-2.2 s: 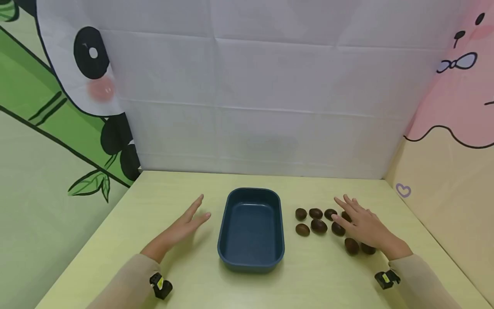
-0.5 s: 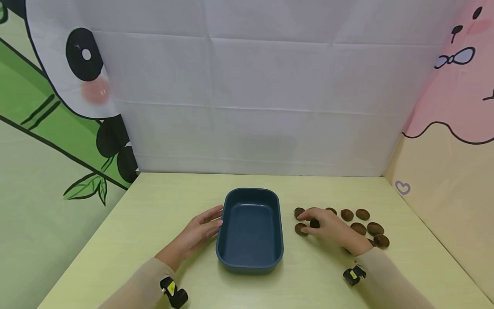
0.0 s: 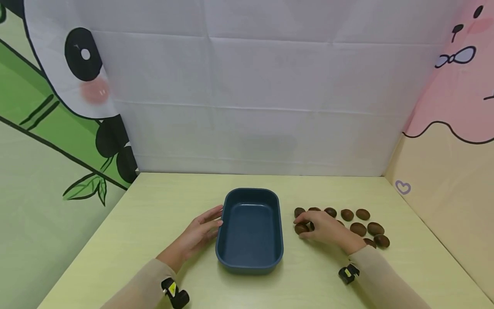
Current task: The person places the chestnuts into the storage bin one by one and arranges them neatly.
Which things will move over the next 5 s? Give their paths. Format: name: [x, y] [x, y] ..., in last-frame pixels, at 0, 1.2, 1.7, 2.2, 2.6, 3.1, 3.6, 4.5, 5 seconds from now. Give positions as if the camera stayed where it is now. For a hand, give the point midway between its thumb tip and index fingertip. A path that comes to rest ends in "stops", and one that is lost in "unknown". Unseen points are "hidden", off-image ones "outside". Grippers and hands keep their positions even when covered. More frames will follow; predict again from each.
brown chestnut: [301, 229] [297, 211] [275, 197] [249, 190] [240, 198] [237, 206] stops
right hand: [290, 228] [285, 211] [264, 198] [238, 190] [230, 197] [226, 206] [228, 204] [233, 201] [255, 195]

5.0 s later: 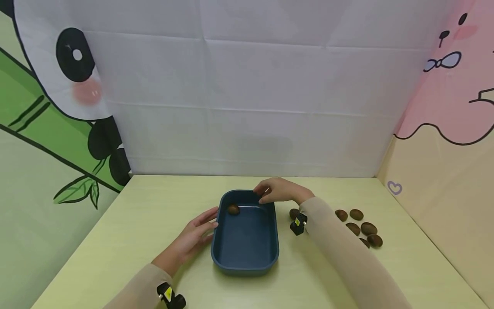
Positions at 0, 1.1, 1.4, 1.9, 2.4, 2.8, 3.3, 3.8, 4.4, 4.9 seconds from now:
brown chestnut: [294, 214] [294, 214] [296, 214] [296, 213] [287, 199] [268, 193] [240, 200] [231, 211] [230, 216] [231, 216]
right hand: [250, 197] [283, 211] [283, 214] [284, 214] [277, 201] [257, 195] [231, 203] [219, 214] [222, 217] [224, 214]

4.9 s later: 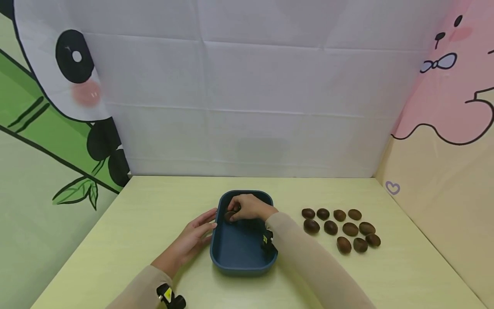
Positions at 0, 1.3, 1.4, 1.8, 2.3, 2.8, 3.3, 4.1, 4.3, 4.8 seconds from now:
brown chestnut: [311, 227] [311, 227] [311, 227] [311, 227] [311, 227] [310, 225] [306, 220] [275, 204] [262, 203] [234, 218]
right hand: [223, 215] [250, 196] [256, 196] [282, 205] [297, 220] [299, 226] [295, 220] [264, 204] [252, 205] [227, 218]

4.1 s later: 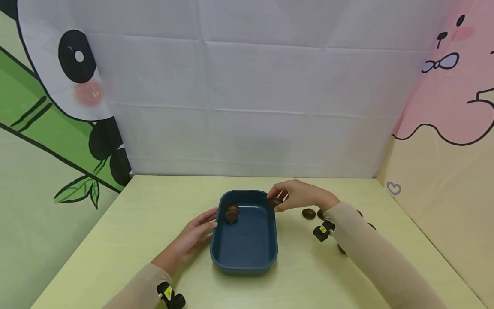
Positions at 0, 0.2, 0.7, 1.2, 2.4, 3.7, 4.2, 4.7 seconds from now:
brown chestnut: [275, 203] [262, 203] [233, 217] [228, 222] stops
right hand: [264, 204] [252, 205] [227, 218] [219, 226] [222, 224] [262, 201] [295, 207] [298, 213]

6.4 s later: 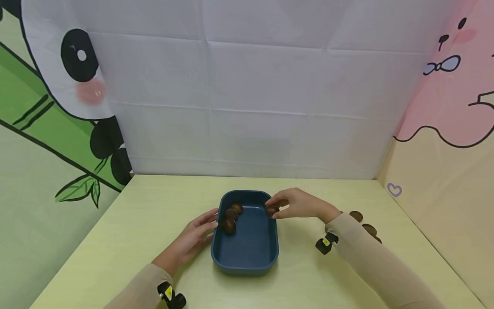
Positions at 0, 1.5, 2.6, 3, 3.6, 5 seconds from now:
brown chestnut: [272, 211] [229, 242] stops
right hand: [262, 210] [221, 242] [237, 221] [266, 207] [307, 204] [309, 207]

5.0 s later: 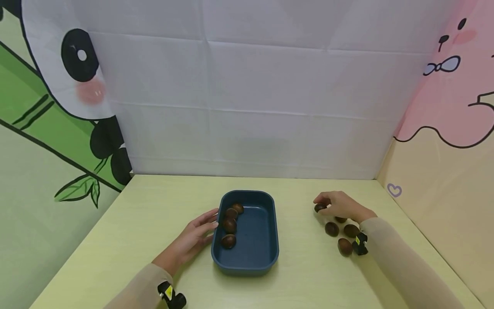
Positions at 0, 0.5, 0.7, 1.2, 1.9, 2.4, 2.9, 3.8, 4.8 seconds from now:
brown chestnut: [320, 208] [302, 203] [291, 207] [258, 230] [231, 252] [228, 256] stops
right hand: [309, 207] [290, 204] [279, 208] [248, 231] [221, 254] [219, 255] [226, 244] [292, 221] [318, 228]

